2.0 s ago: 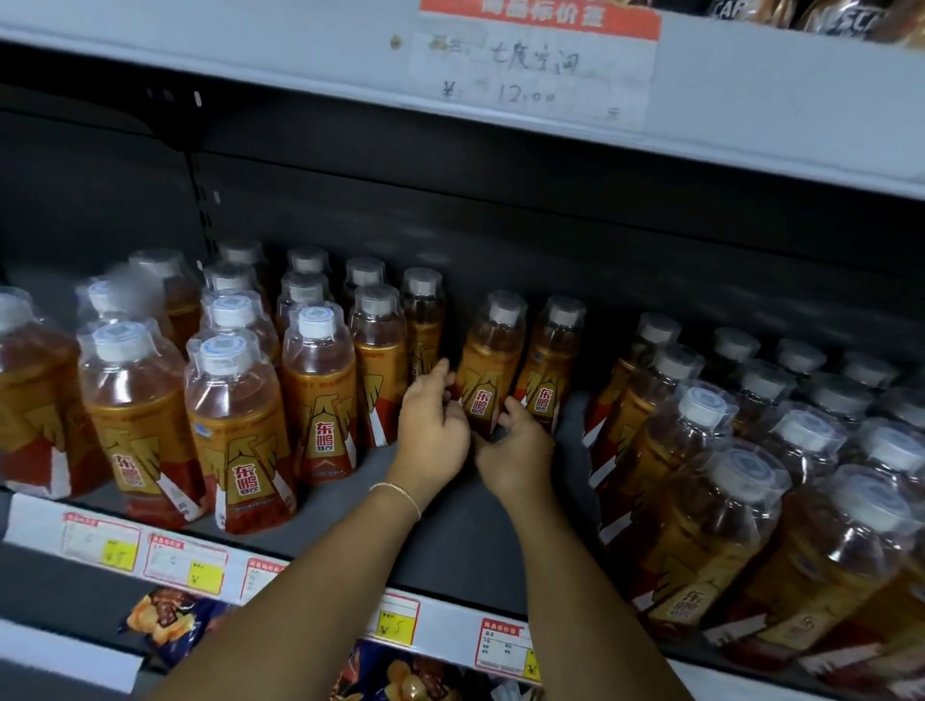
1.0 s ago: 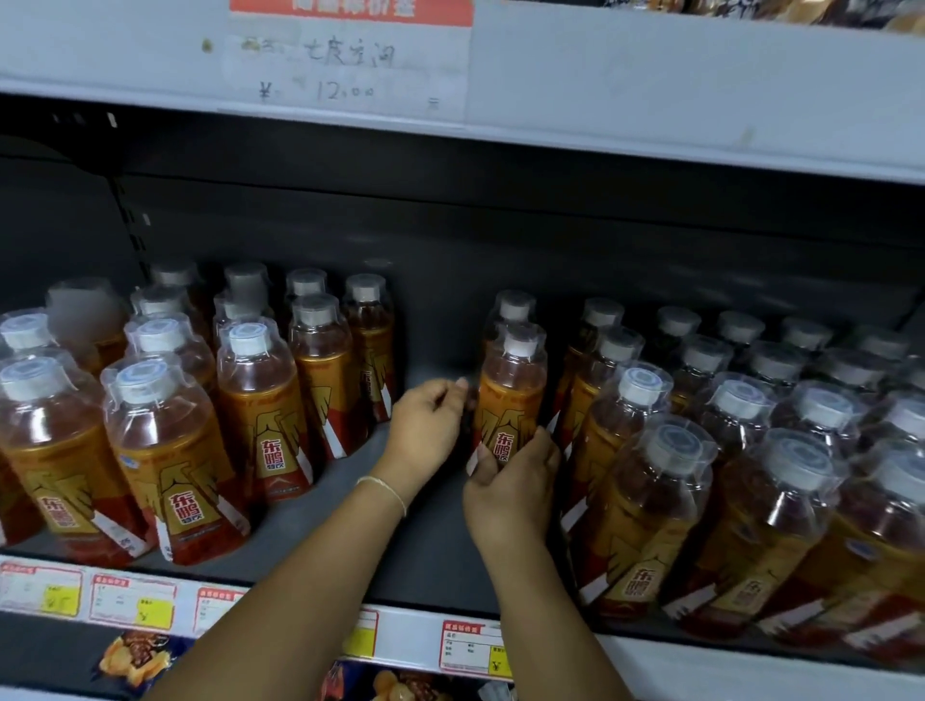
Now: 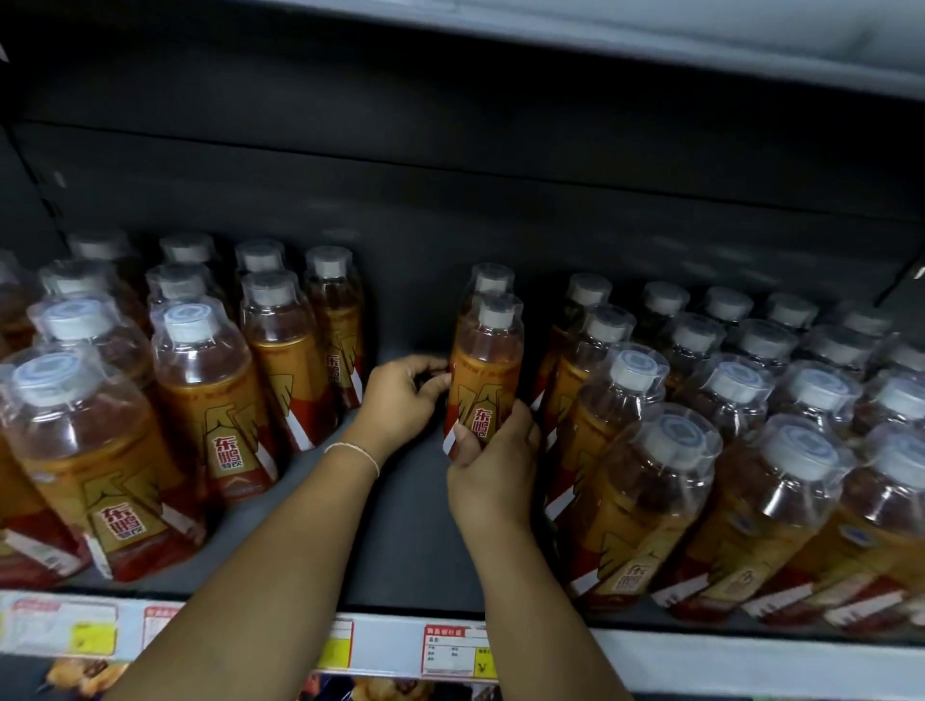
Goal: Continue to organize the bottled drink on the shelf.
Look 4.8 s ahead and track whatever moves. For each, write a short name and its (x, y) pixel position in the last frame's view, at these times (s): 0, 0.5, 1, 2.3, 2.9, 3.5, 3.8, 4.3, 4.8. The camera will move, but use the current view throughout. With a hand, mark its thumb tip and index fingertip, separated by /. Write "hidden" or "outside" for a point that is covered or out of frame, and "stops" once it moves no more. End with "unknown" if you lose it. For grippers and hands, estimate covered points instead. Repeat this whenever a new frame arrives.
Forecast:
amber drink bottle with white cap: (484, 373) (486, 376) (487, 377) (476, 352) stops
amber drink bottle with white cap: (98, 465) (98, 465) (98, 465) (390, 477) (488, 427) (480, 412) stops
amber drink bottle with white cap: (212, 402) (212, 402) (212, 402) (212, 402) (212, 402) (212, 402) (212, 398) (309, 486) (482, 502)
left hand: (444, 377)/(449, 364) (438, 384)/(456, 383) (406, 424)/(417, 406) (321, 484)/(359, 489) (416, 452)/(445, 444) (176, 489)/(194, 453) (146, 504)/(165, 446) (211, 527)/(235, 555) (404, 511)/(406, 572)
right hand: (461, 423)/(516, 395) (465, 426)/(517, 396) (455, 433)/(498, 404) (358, 527)/(405, 505) (449, 488)/(511, 449) (322, 502)/(340, 490) (196, 465)/(254, 437) (254, 576)/(329, 534) (432, 581)/(488, 530)

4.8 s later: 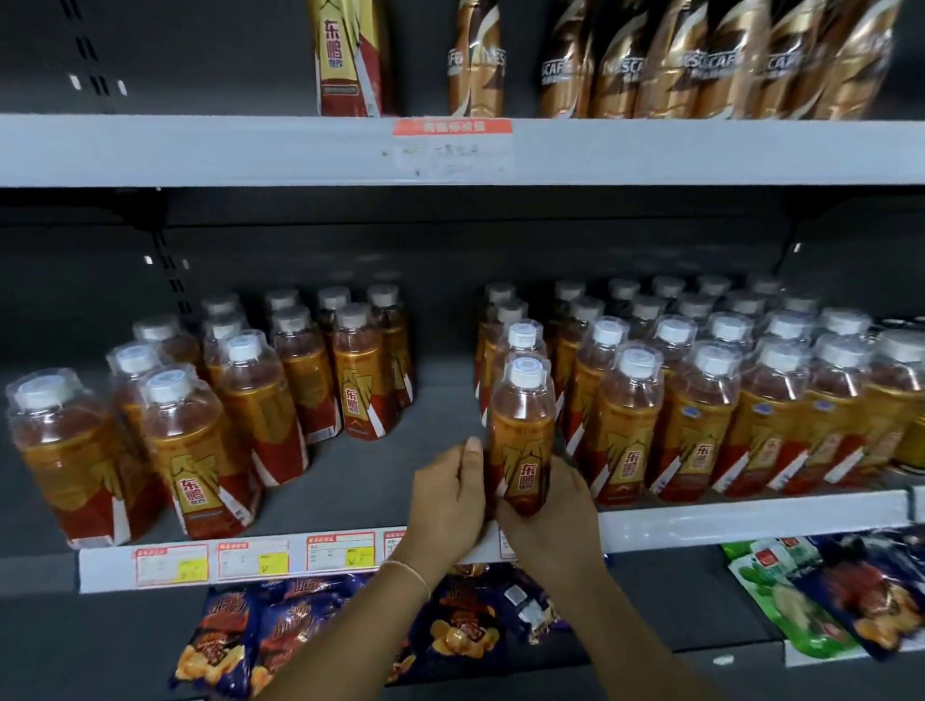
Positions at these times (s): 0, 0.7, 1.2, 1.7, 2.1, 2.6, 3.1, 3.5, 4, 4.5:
amber drink bottle with white cap: (500, 335) (500, 335) (500, 335) (504, 326) (498, 322) (509, 321) (511, 322) (514, 320) (516, 332) (516, 332)
amber drink bottle with white cap: (491, 311) (491, 311) (491, 311) (491, 311) (492, 298) (507, 297) (511, 297) (513, 295) (508, 310) (508, 310)
amber drink bottle with white cap: (522, 434) (524, 427) (526, 430) (524, 432) (521, 431) (538, 430) (541, 430) (545, 429) (545, 427) (553, 428)
left hand: (474, 441)/(480, 483) (491, 442)/(505, 453) (468, 386)/(467, 385) (472, 350)/(518, 359) (475, 353)/(490, 373) (491, 354)/(505, 368) (495, 356)/(506, 374) (493, 346)/(523, 357) (493, 373)/(493, 379) (545, 418)/(520, 390)
right hand: (497, 492)/(528, 459) (505, 484)/(544, 439) (518, 483)/(557, 437) (509, 488)/(541, 471) (508, 499)/(544, 482) (526, 500)/(557, 479) (530, 503)/(561, 482) (531, 499)/(561, 477) (535, 488)/(560, 498) (572, 490)/(591, 505)

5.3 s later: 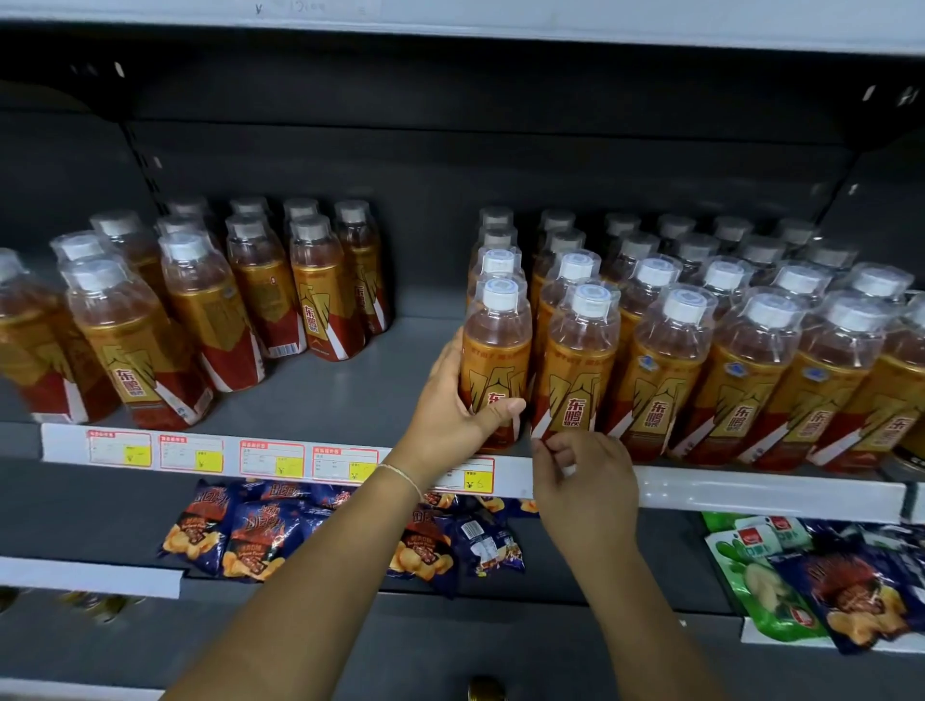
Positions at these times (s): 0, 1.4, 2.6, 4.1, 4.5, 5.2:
amber drink bottle with white cap: (325, 289) (391, 291) (391, 232) stops
amber drink bottle with white cap: (361, 266) (361, 266) (351, 256) (393, 286) (374, 267) (374, 267)
left hand: (526, 398)/(482, 329) (330, 290)/(354, 303) (315, 289)/(317, 279) (334, 294)/(384, 302) (234, 314)/(250, 290) (69, 346)/(122, 350)
right hand: (543, 446)/(551, 457) (379, 347)/(409, 317) (353, 295)/(371, 293) (389, 331)/(432, 310) (316, 337)/(317, 332) (129, 388)/(186, 333)

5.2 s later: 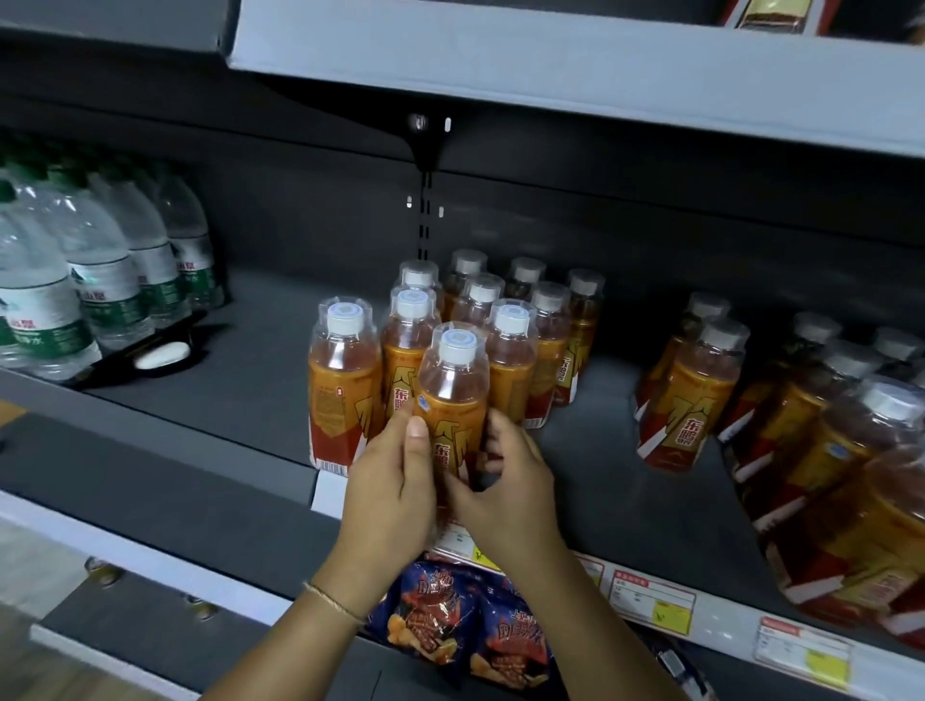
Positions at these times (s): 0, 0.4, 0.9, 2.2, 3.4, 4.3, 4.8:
amber drink bottle with white cap: (451, 412) (539, 444) (729, 464) (769, 445) (895, 442) stops
amber drink bottle with white cap: (509, 361) (509, 361) (509, 361) (509, 361) (637, 465) (740, 492) (733, 489)
left hand: (421, 420)/(447, 424) (501, 441)/(519, 466) (639, 444)/(661, 510) (634, 463)/(638, 444) (573, 446)/(561, 505) (651, 467)/(651, 522) (643, 381)/(658, 396)
right hand: (438, 463)/(475, 403) (514, 492)/(546, 429) (654, 512)/(714, 446) (666, 500)/(686, 504) (592, 530)/(624, 471) (677, 545)/(733, 488) (675, 550)/(732, 503)

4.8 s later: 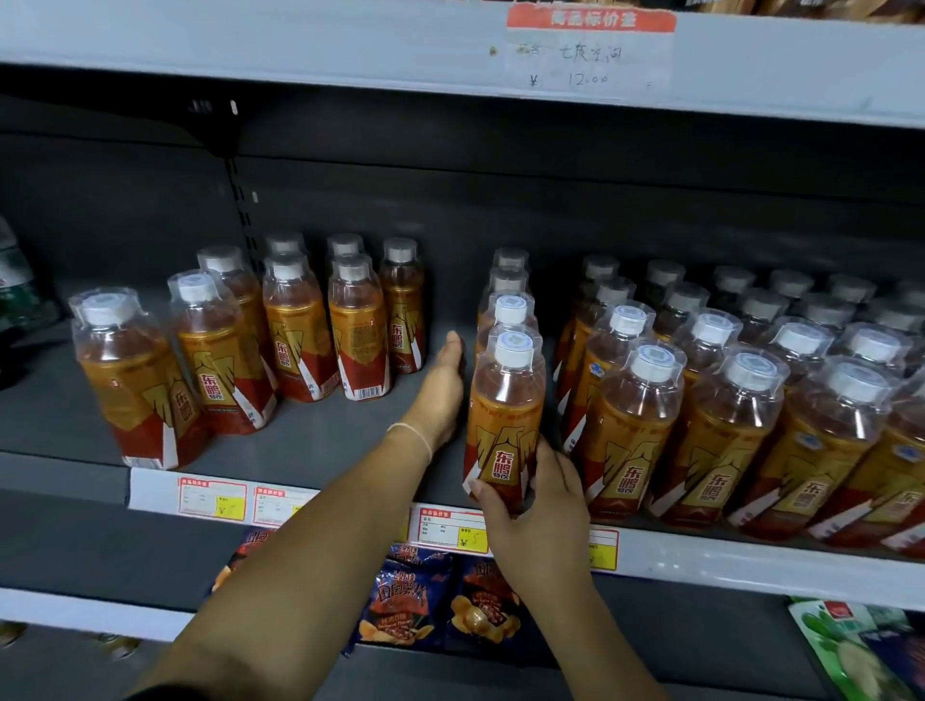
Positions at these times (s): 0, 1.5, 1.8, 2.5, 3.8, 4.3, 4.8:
amber drink bottle with white cap: (507, 264) hidden (510, 263) (542, 267) (530, 281) stops
amber drink bottle with white cap: (503, 290) hidden (505, 291) (542, 293) (527, 310) stops
amber drink bottle with white cap: (503, 321) hidden (508, 321) (548, 323) (530, 343) stops
amber drink bottle with white cap: (504, 416) (503, 416) (510, 416) (533, 417) (541, 417) stops
right hand: (476, 481)/(532, 432) (465, 479)/(527, 446) (474, 472)/(530, 431) (498, 473)/(547, 443) (529, 493)/(550, 478) (536, 490)/(552, 474) (536, 510)/(552, 506)

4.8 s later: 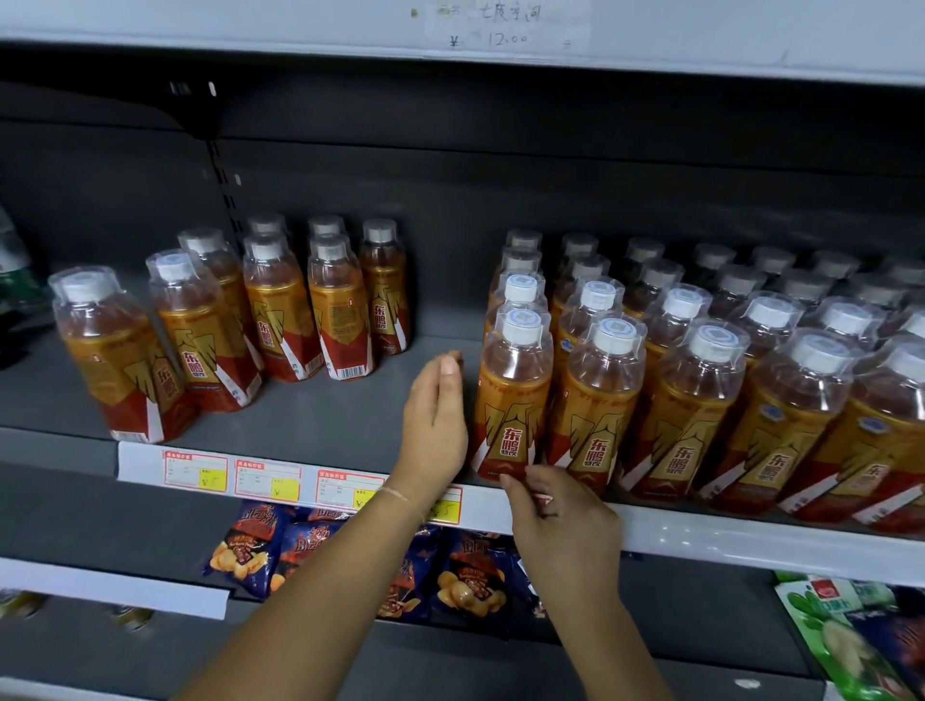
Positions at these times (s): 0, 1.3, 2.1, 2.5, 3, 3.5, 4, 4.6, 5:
amber drink bottle with white cap: (340, 308) (310, 299) (373, 297) (406, 277) (398, 266) (321, 223) stops
amber drink bottle with white cap: (384, 286) (384, 286) (384, 286) (384, 286) (384, 286) (383, 278) (419, 317) (434, 319) (439, 317)
left hand: (449, 360)/(468, 354) (298, 344)/(301, 305) (370, 351)/(398, 330) (344, 351)/(366, 319) (343, 353)/(359, 315) (337, 329)/(345, 292) (349, 320)/(370, 303) (363, 321)/(408, 326) (362, 317)/(415, 331)
right hand: (506, 483)/(521, 480) (349, 371)/(374, 340) (394, 364)/(424, 334) (422, 343)/(468, 317) (420, 341)/(467, 317) (365, 315)/(392, 321) (378, 352)/(412, 347) (408, 377)/(444, 337) (412, 377)/(434, 337)

